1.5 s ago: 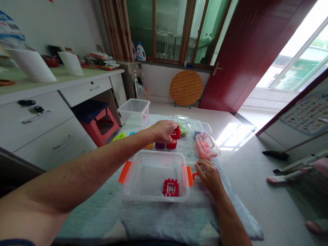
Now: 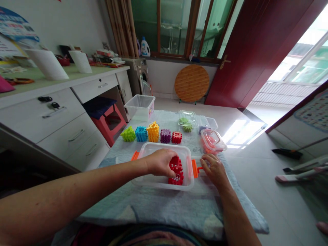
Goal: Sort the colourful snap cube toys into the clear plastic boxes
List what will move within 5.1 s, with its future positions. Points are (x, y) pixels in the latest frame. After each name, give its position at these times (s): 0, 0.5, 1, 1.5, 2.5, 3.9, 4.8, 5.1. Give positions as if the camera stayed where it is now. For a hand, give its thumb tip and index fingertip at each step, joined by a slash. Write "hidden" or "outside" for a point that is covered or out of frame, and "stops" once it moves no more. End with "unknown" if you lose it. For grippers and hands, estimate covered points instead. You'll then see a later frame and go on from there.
left hand: (173, 177)/(174, 168) (175, 181)/(176, 171) (168, 169)/(171, 160) (169, 168)/(173, 158) (170, 171)/(172, 162) (169, 166)/(173, 166) (168, 166)/(170, 161) (169, 168)/(174, 162)

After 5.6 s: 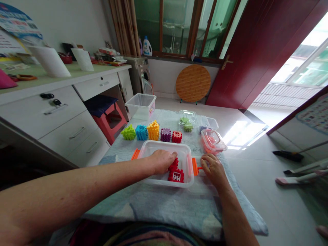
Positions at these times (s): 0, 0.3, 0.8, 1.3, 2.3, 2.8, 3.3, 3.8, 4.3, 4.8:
stack of red snap pieces: (177, 136) (177, 136) (177, 136) (178, 137) (177, 143) (161, 173) stops
left hand: (170, 167)/(174, 158) (169, 168)/(174, 158) (180, 134)/(181, 128) (174, 144)/(178, 137) (172, 151)/(179, 142) (160, 178)/(162, 171) (157, 173)/(157, 174) (166, 163)/(161, 164) (174, 142)/(179, 139) (173, 144)/(176, 142)

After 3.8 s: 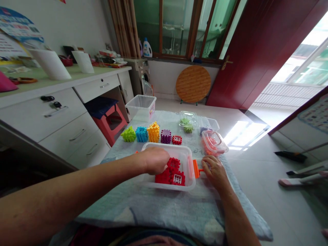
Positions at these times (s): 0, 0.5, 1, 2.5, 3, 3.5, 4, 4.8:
red snap pieces with white window: (177, 140) (177, 140) (178, 141) (164, 163) (166, 163) (164, 165) (163, 164) (160, 163)
left hand: (166, 166)/(161, 166) (175, 144)/(179, 140) (174, 145)/(177, 144) (160, 172)/(163, 162) (159, 165)/(165, 159) (159, 162)/(165, 158) (160, 161)/(163, 161) (157, 164)/(158, 164)

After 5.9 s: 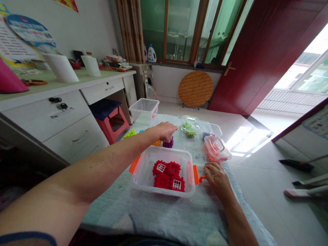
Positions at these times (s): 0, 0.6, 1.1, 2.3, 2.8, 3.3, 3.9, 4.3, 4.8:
stack of purple snap pieces: (169, 141) (169, 139) (175, 133) (152, 180) (149, 183) (149, 181) stops
left hand: (168, 140)/(174, 133) (166, 143)/(172, 136) (171, 139)/(177, 132) (147, 186)/(155, 175) (149, 183)/(153, 177) (149, 176)/(152, 175) (142, 149)/(147, 147) (166, 142)/(171, 139) (166, 145)/(170, 141)

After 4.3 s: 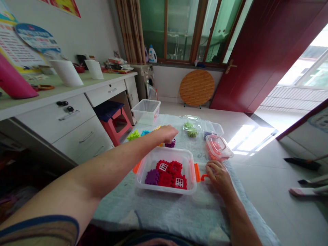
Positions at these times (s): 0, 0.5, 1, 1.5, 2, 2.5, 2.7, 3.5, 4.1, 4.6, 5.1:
clear lid with orange handle: (214, 182) (214, 182) (214, 182) (214, 182) (214, 182) (214, 182) (214, 182) (214, 182) (219, 185) (211, 168) (165, 164)
stack of purple snap pieces: (171, 142) (172, 141) (167, 154) hidden hidden hidden hidden (155, 165) (155, 165) (155, 165) hidden
left hand: (168, 142)/(173, 139) (169, 145)/(172, 141) (162, 161)/(168, 153) (160, 159)/(163, 157) (159, 161)/(161, 162) (158, 165)/(159, 169) (159, 165)/(158, 169) (135, 150)/(137, 148) (137, 158)/(140, 155) stops
right hand: (207, 167)/(205, 169) (207, 167)/(204, 169) (207, 167)/(205, 169) (207, 167)/(205, 169) (207, 167)/(204, 169) (207, 167)/(205, 169) (207, 167)/(205, 170) (213, 176)/(212, 173) (224, 182)/(220, 181) (223, 167)/(218, 158) (169, 157)/(166, 158)

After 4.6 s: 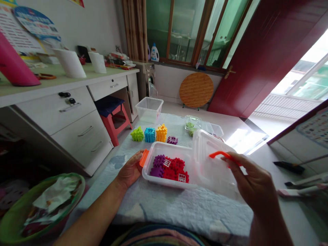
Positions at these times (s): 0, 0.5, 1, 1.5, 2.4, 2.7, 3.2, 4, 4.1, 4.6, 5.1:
clear plastic box with orange latches: (170, 167) (170, 167) (170, 167) (170, 167) (172, 169) (173, 169) (171, 170) (187, 122) (187, 121) (176, 113) (175, 119)
clear lid with orange handle: (217, 164) (171, 160) (170, 161) (173, 162) (173, 163) (174, 162) (172, 163) (190, 114) (189, 113) (178, 107) (176, 113)
left hand: (144, 155)/(147, 151) (143, 155)/(148, 152) (141, 155)/(148, 151) (147, 161)/(144, 147) (151, 159)/(151, 147) (152, 160)/(153, 146) (144, 144)/(146, 144) (149, 152)/(152, 152) stops
right hand: (229, 163)/(224, 155) (176, 153)/(172, 154) (174, 156)/(170, 157) (203, 164)/(209, 155) (193, 174)/(197, 157) (191, 174)/(196, 157) (182, 158)/(177, 155) (196, 111)/(195, 114) (195, 110)/(194, 112) (180, 106)/(180, 107) (175, 109)/(176, 111)

